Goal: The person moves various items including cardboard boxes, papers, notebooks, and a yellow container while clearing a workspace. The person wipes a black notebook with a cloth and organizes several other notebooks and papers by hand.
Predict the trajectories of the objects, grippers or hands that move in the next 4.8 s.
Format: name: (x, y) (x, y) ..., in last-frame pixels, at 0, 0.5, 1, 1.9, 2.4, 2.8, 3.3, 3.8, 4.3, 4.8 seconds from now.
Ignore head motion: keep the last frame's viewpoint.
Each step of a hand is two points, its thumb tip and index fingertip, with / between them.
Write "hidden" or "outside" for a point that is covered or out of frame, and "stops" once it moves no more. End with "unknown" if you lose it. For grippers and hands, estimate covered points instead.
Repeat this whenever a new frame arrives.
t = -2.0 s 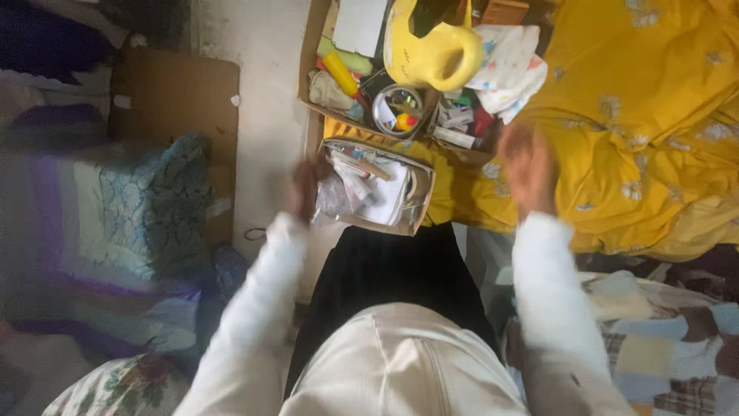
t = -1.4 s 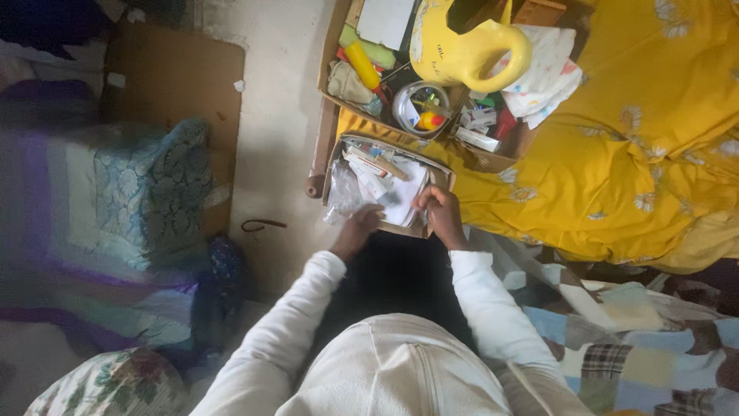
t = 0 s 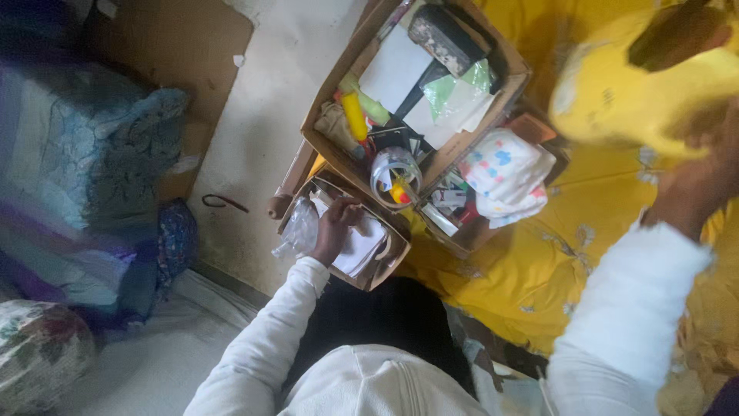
yellow plastic kettle: (641, 87) (656, 83) (652, 105) stops
small cardboard box with flaps: (494, 185) (494, 185) (491, 176) (529, 212) (491, 276) (535, 292) (544, 315) (655, 252) (637, 269) (637, 269)
large Rono cardboard box: (413, 98) (413, 98) (413, 98) (413, 98) (413, 98) (413, 98) (413, 98) (413, 98) (413, 98) (434, 88)
cardboard milk box: (344, 231) (360, 234) stops
left hand: (353, 206)/(359, 203) (389, 250)/(387, 232) (415, 219)/(411, 222) (425, 220)/(465, 239) (425, 242)/(447, 251) (400, 262)/(419, 252) (406, 235)/(415, 247) (395, 224)/(413, 234) (299, 151)/(306, 147) (295, 123)/(314, 124)
right hand: (731, 105)/(714, 102) (661, 132)/(661, 130) (457, 242)/(457, 233) (580, 170)/(572, 173) (527, 273)/(528, 271) (562, 291)/(570, 288) (598, 317)/(595, 314) (594, 280)/(598, 281) (384, 155)/(390, 144) (315, 109)/(333, 100)

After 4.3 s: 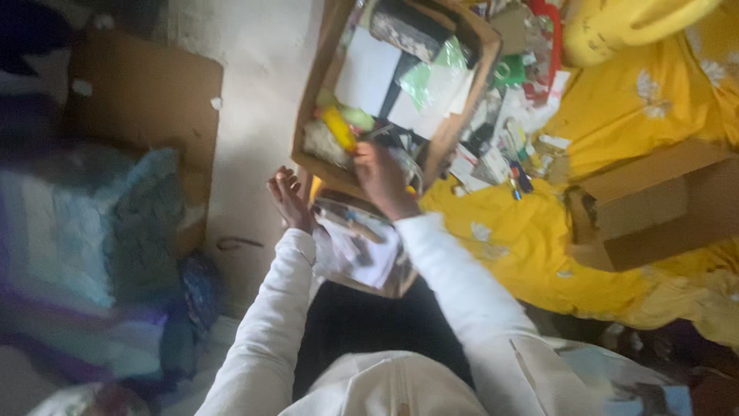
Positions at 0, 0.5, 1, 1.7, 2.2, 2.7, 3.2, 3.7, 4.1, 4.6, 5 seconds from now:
large Rono cardboard box: (395, 98) (383, 79) (397, 94) (403, 77) (388, 58) (400, 81) (451, 104) (456, 104) (443, 98) (549, 126) (505, 119)
left hand: (279, 177)/(286, 171) (270, 151)/(290, 147) (308, 121)/(317, 119) (292, 141)/(315, 142) (329, 153)/(321, 129) (313, 161)/(322, 150) (355, 194)/(346, 172) (339, 152)/(345, 158) (328, 174)/(326, 165) (391, 183)/(379, 159) (379, 186)/(377, 168)
right hand: (356, 159)/(359, 147) (280, 134)/(298, 119) (289, 140)/(302, 123) (323, 142)/(331, 133) (394, 161)/(393, 136) (393, 146)/(393, 129) (488, 173)/(481, 163) (520, 161)/(506, 148) (546, 133)/(516, 131) (588, 159)/(551, 158) (591, 163)/(556, 162)

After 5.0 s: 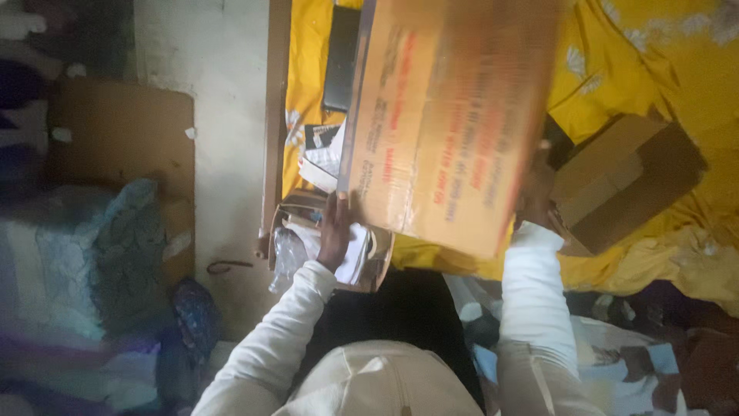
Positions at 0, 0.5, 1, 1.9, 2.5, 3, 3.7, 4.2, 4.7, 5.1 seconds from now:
large Rono cardboard box: (450, 121) (448, 125) (418, 132) (326, 6) (353, 0) outside (351, 11) hidden hidden hidden
cardboard milk box: (331, 245) (331, 245) (331, 245) (331, 245) (331, 245) (331, 245) (331, 245) (331, 245) (328, 268) (319, 264)
left hand: (344, 203)/(342, 185) (337, 214)/(336, 201) (317, 218)/(323, 210) (262, 80)/(263, 78) (272, 35)/(245, 25) (273, 4)/outside (284, 104)/(281, 93) (273, 289)/(259, 278) (255, 317)/(265, 309) (249, 318)/(281, 297)
right hand: (549, 148)/(519, 150) (528, 151)/(504, 158) (516, 140)/(500, 147) (356, 70)/(348, 60) (425, 25)/(412, 13) (420, 15)/outside (400, 62)/(405, 38) (380, 246)/(385, 234) (335, 325)/(331, 309) (329, 310)/(329, 308)

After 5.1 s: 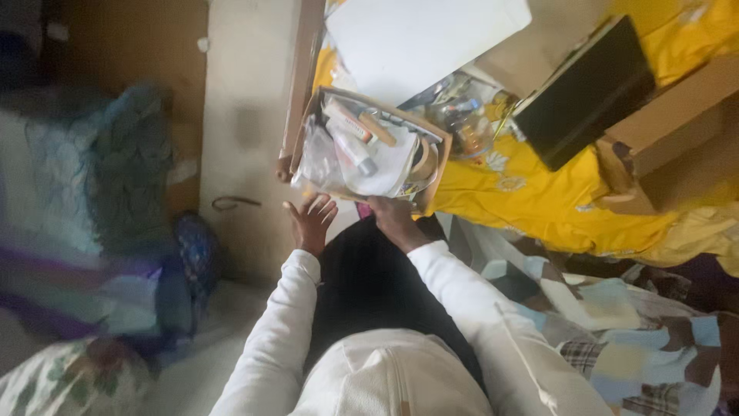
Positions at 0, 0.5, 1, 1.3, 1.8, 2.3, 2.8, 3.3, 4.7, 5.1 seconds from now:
cardboard milk box: (372, 153) (354, 131) (350, 128) (352, 123) (350, 122) (445, 27) (487, 9) outside (545, 27) (519, 34)
left hand: (285, 205)/(316, 193) (319, 152)/(341, 141) (300, 157)/(320, 143) (300, 156)/(323, 145) (300, 152)/(325, 140) (409, 95)/(384, 46) (432, 75)/(410, 27) (445, 43)/(419, 14) (465, 80)/(441, 35) (457, 68)/(434, 29)
right hand: (374, 205)/(373, 204) (375, 133)/(381, 117) (369, 178)/(379, 153) (358, 162)/(363, 144) (353, 145)/(365, 138) (499, 44)/(497, 50) (537, 53)/(537, 46) (543, 45)/(537, 36) (583, 68)/(551, 50) (581, 59)/(545, 50)

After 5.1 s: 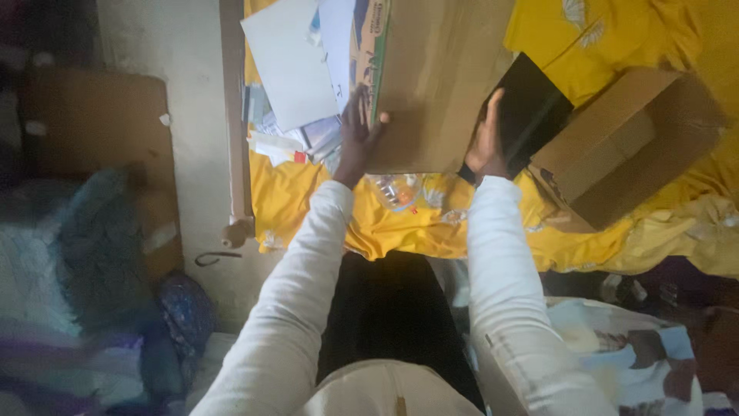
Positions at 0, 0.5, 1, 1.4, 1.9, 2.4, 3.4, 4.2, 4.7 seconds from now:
cardboard milk box: (430, 87) (428, 86) (449, 87) (424, 71) (409, 72) (401, 84) (326, 148) (334, 149) (344, 176)
glossy brown paper package: hidden hidden hidden hidden hidden hidden (302, 152) (314, 149) (338, 176)
left hand: (386, 117)/(357, 85) (350, 93)/(344, 85) (351, 109)/(345, 88) (336, 78)/(346, 63) (329, 104)/(348, 82) (301, 125)/(328, 109) (290, 166)/(319, 153) (295, 158)/(320, 148) (279, 184)/(298, 169)
right hand: (498, 94)/(469, 84) (467, 104)/(456, 94) (482, 110)/(462, 102) (485, 83)/(462, 77) (483, 79)/(457, 79) (504, 62)/(481, 66) (334, 176)/(355, 135) (344, 174)/(360, 136) (361, 201)/(370, 181)

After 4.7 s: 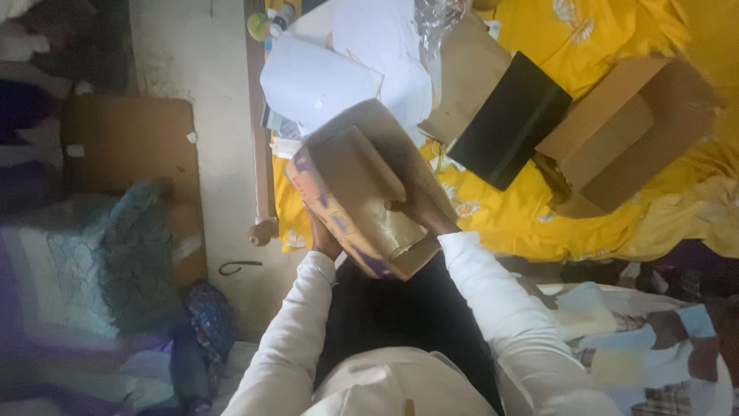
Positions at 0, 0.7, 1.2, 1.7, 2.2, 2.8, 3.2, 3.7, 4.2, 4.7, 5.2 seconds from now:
cardboard milk box: (369, 191) (375, 192) (352, 190) (375, 202) (398, 216) (402, 234) (380, 206) (366, 234) (371, 230) (394, 234) (409, 222)
glossy brown paper package: (364, 191) (367, 190) (352, 181) (375, 197) (392, 210) (411, 212) (380, 233) (445, 132) (415, 92) (447, 99) (447, 99)
purple book: hidden hidden hidden hidden hidden hidden (435, 238) (435, 238) (435, 238) (421, 228) (430, 222)
left hand: (309, 201)/(326, 186) (336, 217)/(315, 192) (294, 202)/(299, 184) (344, 210)/(329, 189) (361, 188)/(349, 154) (366, 168)/(376, 160) (323, 159)/(318, 156) (302, 213)/(291, 209) (305, 225)/(297, 225) (323, 234)/(321, 228) (337, 240)/(335, 231)
right hand: (386, 212)/(393, 193) (393, 213)/(408, 189) (383, 208)/(401, 187) (396, 224)/(420, 199) (411, 233)/(420, 208) (414, 233)/(422, 205) (403, 243)/(400, 234) (484, 132)/(483, 116) (432, 107)/(439, 97) (415, 209)/(427, 195) (422, 193)/(433, 183)

